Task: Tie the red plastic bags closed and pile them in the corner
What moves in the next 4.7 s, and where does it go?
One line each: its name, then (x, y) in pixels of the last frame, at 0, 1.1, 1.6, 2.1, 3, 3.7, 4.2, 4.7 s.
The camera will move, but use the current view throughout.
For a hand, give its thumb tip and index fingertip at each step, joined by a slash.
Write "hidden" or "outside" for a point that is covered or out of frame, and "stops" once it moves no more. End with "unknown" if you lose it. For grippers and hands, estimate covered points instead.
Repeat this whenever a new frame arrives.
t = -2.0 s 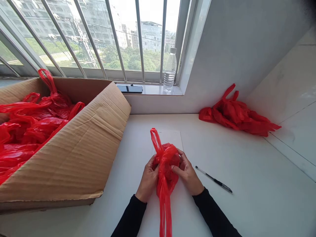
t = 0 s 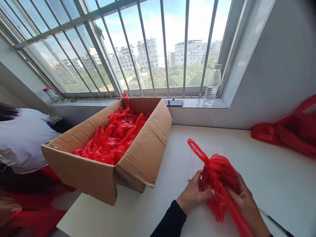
red plastic bag: (218, 183) (180, 142) (136, 117) (142, 110) stops
black pen: (276, 223) (276, 223) (276, 223) (276, 223) (239, 192) (223, 158) stops
black pen cap: (289, 234) hidden hidden hidden (222, 198) (205, 178) stops
left hand: (220, 193)/(215, 174) (184, 124)/(183, 122) (136, 93)/(137, 95) (183, 158)/(194, 145) (226, 207)/(222, 216) (205, 184)/(207, 186) stops

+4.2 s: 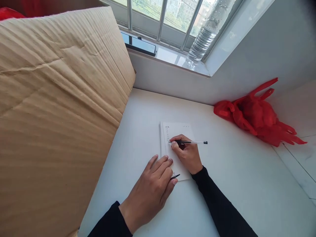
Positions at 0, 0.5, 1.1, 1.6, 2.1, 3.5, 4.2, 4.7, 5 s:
black pen: (189, 142) (188, 141) (192, 141) (196, 138) (211, 163) (191, 164) (188, 163) (185, 169) (185, 169)
black pen cap: (175, 176) (175, 176) (175, 176) (174, 174) (173, 169) (172, 172) (170, 174) (175, 178) (175, 180)
left hand: (173, 180)/(173, 181) (174, 179)/(173, 179) (174, 179)/(174, 179) (173, 179)/(174, 177) (172, 178)/(176, 171) (169, 176)/(174, 175) (170, 179)/(173, 179) (171, 182)/(177, 182) (172, 184)/(177, 190)
right hand: (174, 143)/(170, 143) (175, 143)/(171, 144) (178, 142)/(174, 143) (184, 134)/(180, 135) (199, 161)/(193, 163) (192, 168)/(187, 175) (193, 165)/(188, 173) (198, 169)/(177, 175) (191, 169)/(168, 172)

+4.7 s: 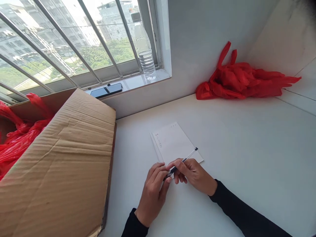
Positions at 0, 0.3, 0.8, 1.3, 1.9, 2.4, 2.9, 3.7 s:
black pen: (181, 164) (181, 164) (192, 146) (196, 150) (203, 140) (202, 144) (199, 140) (200, 138)
black pen cap: (167, 176) (170, 176) (182, 140) (206, 135) (199, 132) (202, 131) (199, 131) (194, 130)
left hand: (169, 179)/(173, 178) (168, 181)/(172, 184) (158, 173)/(157, 162) (166, 178)/(171, 169) (169, 180)/(172, 170) (169, 179)/(172, 170) (170, 179)/(173, 170) (163, 175)/(169, 168)
right hand: (177, 162)/(167, 173) (174, 164)/(162, 173) (201, 149)/(195, 135) (192, 145)/(191, 154) (199, 144)/(200, 140) (200, 139)/(196, 137) (195, 141)/(196, 135) (201, 143)/(195, 139)

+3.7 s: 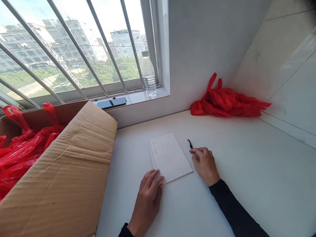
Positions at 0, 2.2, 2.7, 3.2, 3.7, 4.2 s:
black pen: (194, 151) (201, 155) stops
black pen cap: (190, 144) (196, 142) stops
red plastic bag with sweets: (198, 109) (198, 109) (195, 117) (194, 150) outside outside
left hand: (159, 186)/(165, 179) (155, 187)/(155, 174) (153, 190)/(154, 177) (148, 202)/(152, 190) outside/(158, 232) outside
right hand: (195, 156)/(190, 151) (194, 121)/(195, 116) (197, 119)/(200, 120) (209, 157)/(207, 152) (206, 209)/(198, 205) (193, 216)/(191, 218)

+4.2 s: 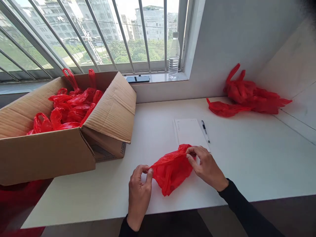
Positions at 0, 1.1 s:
red plastic bag with sweets: (173, 170) (185, 169)
left hand: (152, 169)/(152, 172) (155, 163)/(152, 162)
right hand: (187, 156)/(186, 157) (211, 150)/(213, 147)

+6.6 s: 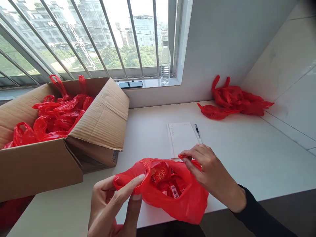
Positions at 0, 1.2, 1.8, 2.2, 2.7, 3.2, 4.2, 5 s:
red plastic bag with sweets: (170, 189) (145, 203) (166, 198) (172, 198) (172, 193) (175, 187) (170, 188) (154, 147)
left hand: (139, 190)/(145, 180) (199, 203)/(188, 184) (179, 186)/(180, 189) (160, 176)/(172, 170) (144, 198)/(152, 181) (164, 191)/(159, 170) (147, 173)/(149, 163) (118, 165)/(120, 156)
right hand: (186, 159)/(181, 158) (188, 190)/(181, 189) (177, 181)/(167, 170) (169, 172)/(160, 169) (187, 164)/(188, 169) (185, 168)/(182, 157) (184, 176)/(176, 174) (156, 138)/(157, 142)

